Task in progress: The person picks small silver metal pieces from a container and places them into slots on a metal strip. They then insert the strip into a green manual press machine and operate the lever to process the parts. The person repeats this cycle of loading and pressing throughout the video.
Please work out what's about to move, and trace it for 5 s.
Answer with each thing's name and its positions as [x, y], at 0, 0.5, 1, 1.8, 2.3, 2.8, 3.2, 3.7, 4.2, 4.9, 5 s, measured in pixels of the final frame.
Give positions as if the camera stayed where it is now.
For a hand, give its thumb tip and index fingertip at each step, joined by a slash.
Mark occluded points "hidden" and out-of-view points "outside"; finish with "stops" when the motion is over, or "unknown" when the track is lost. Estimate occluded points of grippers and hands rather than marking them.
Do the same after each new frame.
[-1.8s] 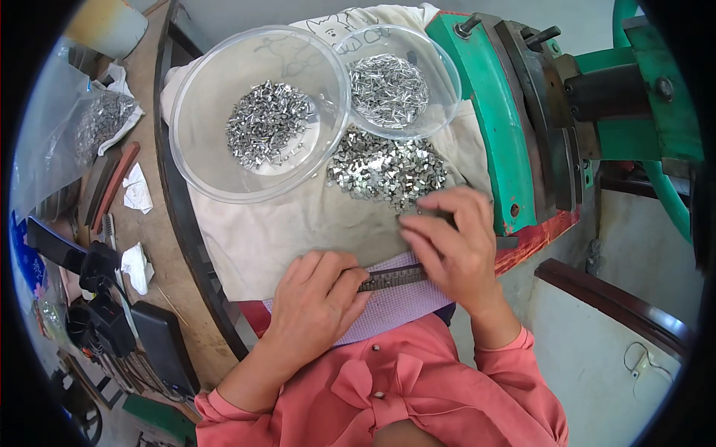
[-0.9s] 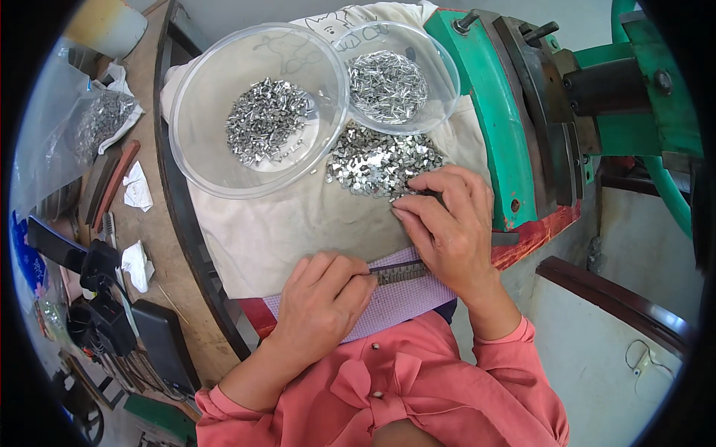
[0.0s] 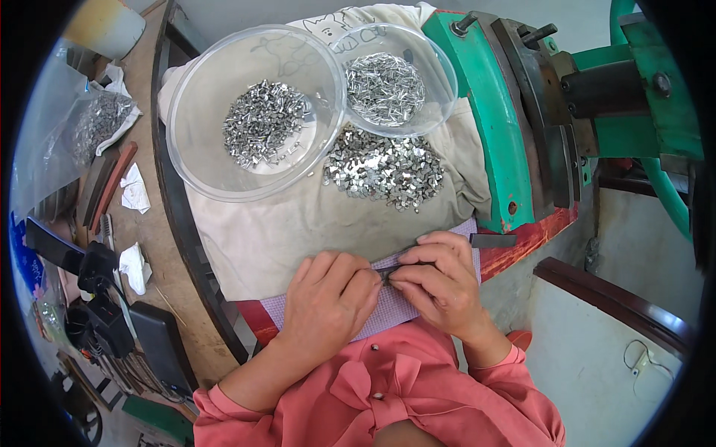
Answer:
right hand: [400, 281]/[402, 271] [401, 214]/[407, 203] [411, 239]/[415, 227] [394, 282]/[398, 273] [397, 239]/[391, 226] [400, 251]/[401, 241] [404, 279]/[404, 266] [396, 221]/[394, 210] [397, 230]/[400, 220] [403, 237]/[405, 222] [401, 226]/[404, 213]

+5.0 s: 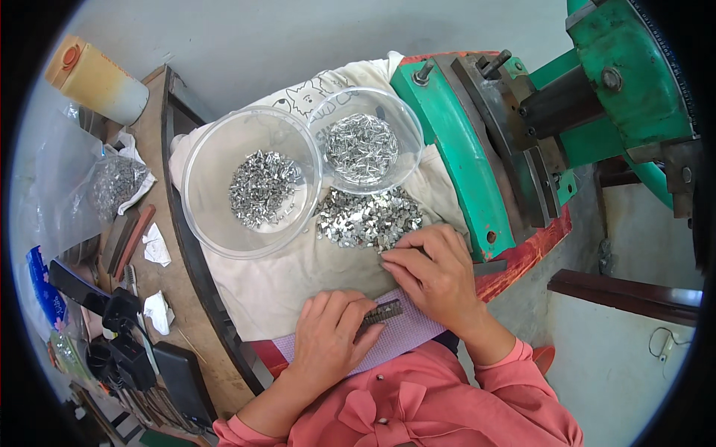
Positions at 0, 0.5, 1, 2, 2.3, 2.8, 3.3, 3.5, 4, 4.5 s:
left hand: [376, 328]/[370, 307] [379, 322]/[382, 310] [377, 320]/[380, 313] [390, 318]/[387, 311] [389, 311]/[384, 309] [388, 308]/[385, 303] [383, 320]/[376, 306] [361, 325]/[352, 305] [361, 325]/[357, 308] [368, 321]/[367, 312]
right hand: [392, 267]/[392, 255] [389, 262]/[395, 257] [399, 311]/[403, 302] [391, 268]/[392, 262] [393, 265]/[390, 257] [388, 262]/[386, 255] [396, 260]/[398, 253] [404, 262]/[404, 256] [399, 261]/[396, 255] [404, 310]/[406, 301]

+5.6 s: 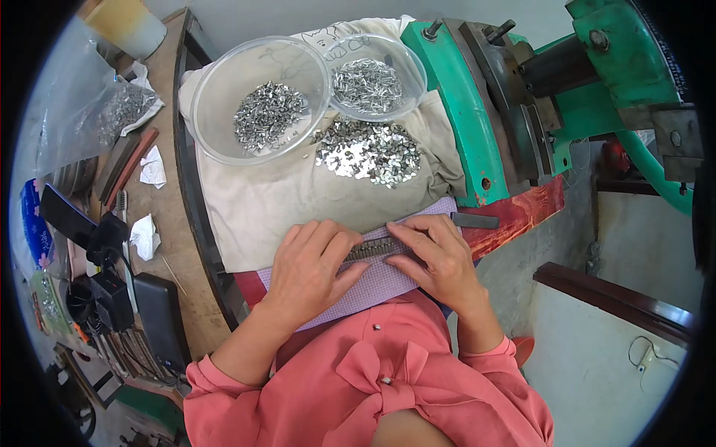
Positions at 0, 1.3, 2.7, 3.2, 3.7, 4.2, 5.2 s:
dark slotted metal strip: [369, 249] [356, 248] [352, 241] stops
left hand: [357, 268]/[354, 245] [315, 270]/[315, 243] [303, 261]/[306, 239] [302, 262]/[305, 240] [309, 262]/[310, 240] [310, 261]/[310, 240] [313, 269]/[311, 262]
right hand: [394, 259]/[392, 230] [395, 257]/[396, 236] [389, 251]/[392, 231] [385, 249]/[389, 227] [382, 252]/[391, 224] [378, 249]/[389, 223] [378, 246]/[387, 221]

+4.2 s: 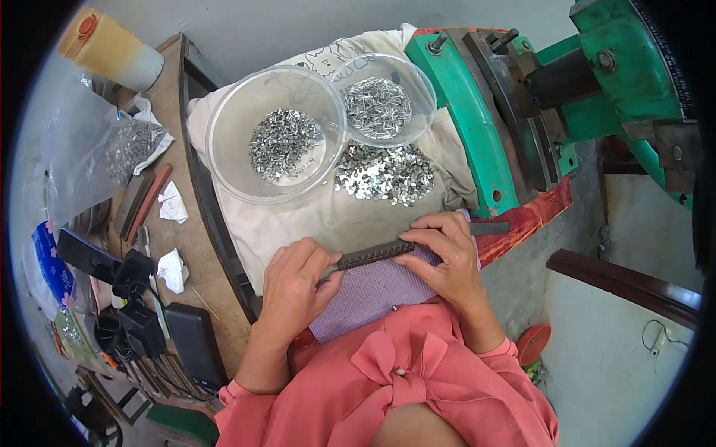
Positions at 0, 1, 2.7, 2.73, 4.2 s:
left hand: [334, 276]/[333, 258] [337, 284]/[336, 279] [335, 263]/[333, 259] [335, 263]/[334, 258] [323, 271]/[319, 264]
right hand: [398, 261]/[406, 236] [397, 258]/[404, 234] [398, 125]/[400, 114] [394, 121]/[397, 111] [368, 99]/[371, 96]

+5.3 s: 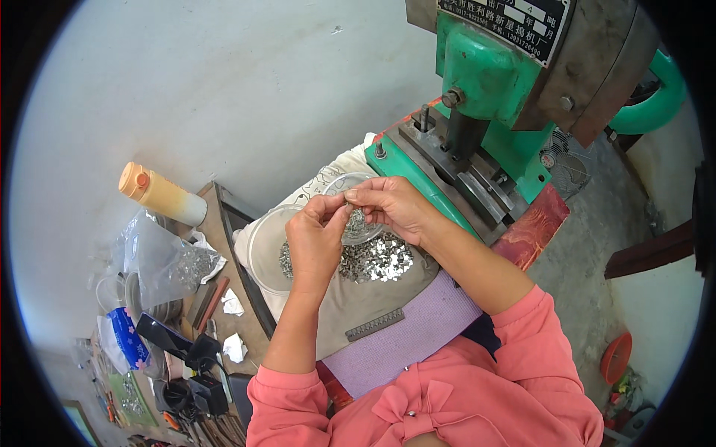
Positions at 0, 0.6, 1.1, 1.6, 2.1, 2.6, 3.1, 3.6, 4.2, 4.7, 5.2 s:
dark slotted metal strip: [375, 324] [375, 324] [375, 324] [375, 324] [375, 324] [375, 324] [378, 327] [377, 327] [372, 332] [369, 333] [365, 335]
left hand: [346, 206]/[343, 200] [338, 206]/[336, 211] [340, 202]/[339, 203] [346, 197]/[347, 192] [342, 209]/[341, 202] [338, 345]/[329, 328] [356, 342]/[350, 336] [357, 341]/[350, 335] [357, 349]/[344, 334] stops
right hand: [348, 193]/[346, 199] [346, 195]/[341, 207] [349, 191]/[346, 200] [358, 183]/[356, 183] [357, 180]/[357, 182] [370, 296]/[374, 293] [375, 310]/[376, 308] [369, 312]/[370, 309] [357, 328]/[360, 322] [352, 335]/[356, 327] [359, 334]/[357, 326]

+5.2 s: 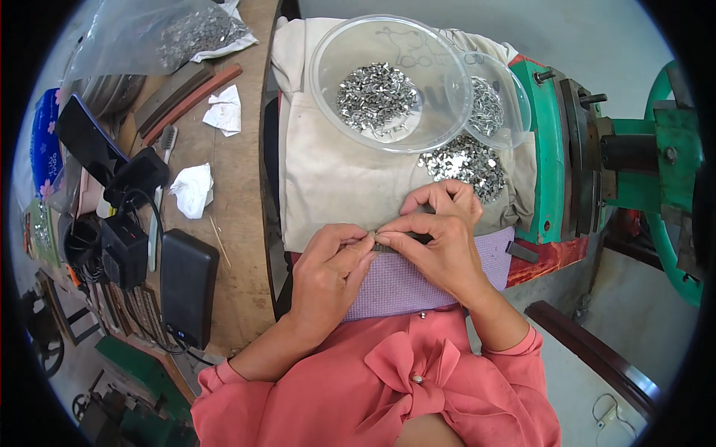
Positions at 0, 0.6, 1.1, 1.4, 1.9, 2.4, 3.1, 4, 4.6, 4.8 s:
dark slotted metal strip: [386, 245] [386, 245] [386, 245] [384, 245] [393, 245] [394, 246] [399, 246] stops
right hand: [383, 241]/[387, 230] [387, 243]/[391, 231] [390, 242]/[395, 231] [389, 243]/[396, 233] [405, 245]/[412, 233] [407, 245]/[416, 234] [421, 246]/[427, 236] [432, 248]/[436, 237] [434, 249]/[439, 237] [440, 249]/[444, 238]

